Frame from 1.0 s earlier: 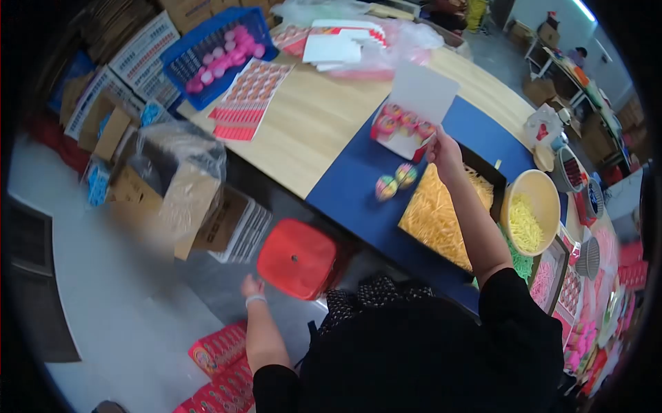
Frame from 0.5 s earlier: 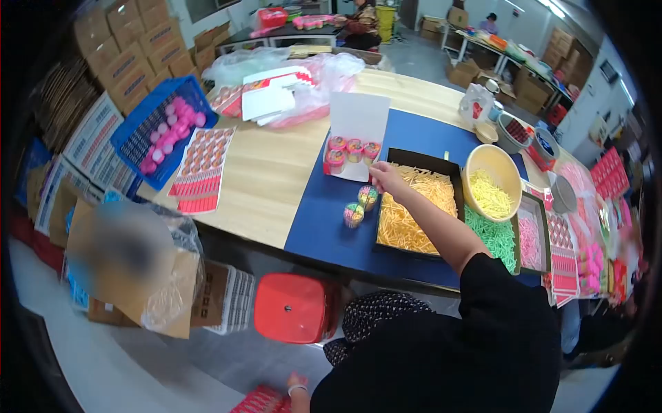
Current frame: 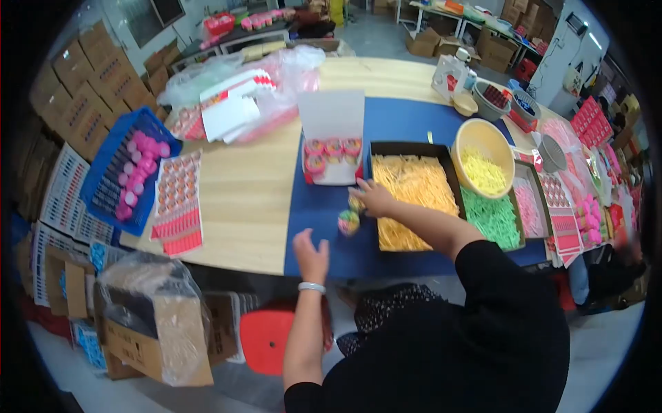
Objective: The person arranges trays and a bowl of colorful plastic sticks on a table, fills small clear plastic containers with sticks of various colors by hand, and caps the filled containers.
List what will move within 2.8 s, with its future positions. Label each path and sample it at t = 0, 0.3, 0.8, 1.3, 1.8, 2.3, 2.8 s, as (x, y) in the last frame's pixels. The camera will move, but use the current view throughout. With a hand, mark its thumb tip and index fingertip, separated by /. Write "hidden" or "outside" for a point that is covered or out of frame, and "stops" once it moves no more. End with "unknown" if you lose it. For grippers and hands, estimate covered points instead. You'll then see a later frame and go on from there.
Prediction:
small clear container of colorful sticks: (349, 222) (349, 219) (350, 220) (333, 222) (321, 210) (256, 85) (269, 171)
small clear container of colorful sticks: (357, 202) (355, 201) (353, 201) (337, 213) hidden hidden hidden
left hand: (324, 244)/(311, 231) (348, 226)/(333, 205) (352, 230)/(342, 207) (333, 231)/(320, 207) (248, 262)/(236, 249) (238, 303)/(226, 292) (239, 330)/(232, 323)
right hand: (364, 209)/(351, 188) (359, 199)/(354, 191) (355, 205)/(350, 191) (340, 227)/(327, 200) (318, 220)/(319, 195) (253, 105)/(256, 72) (273, 182)/(266, 151)

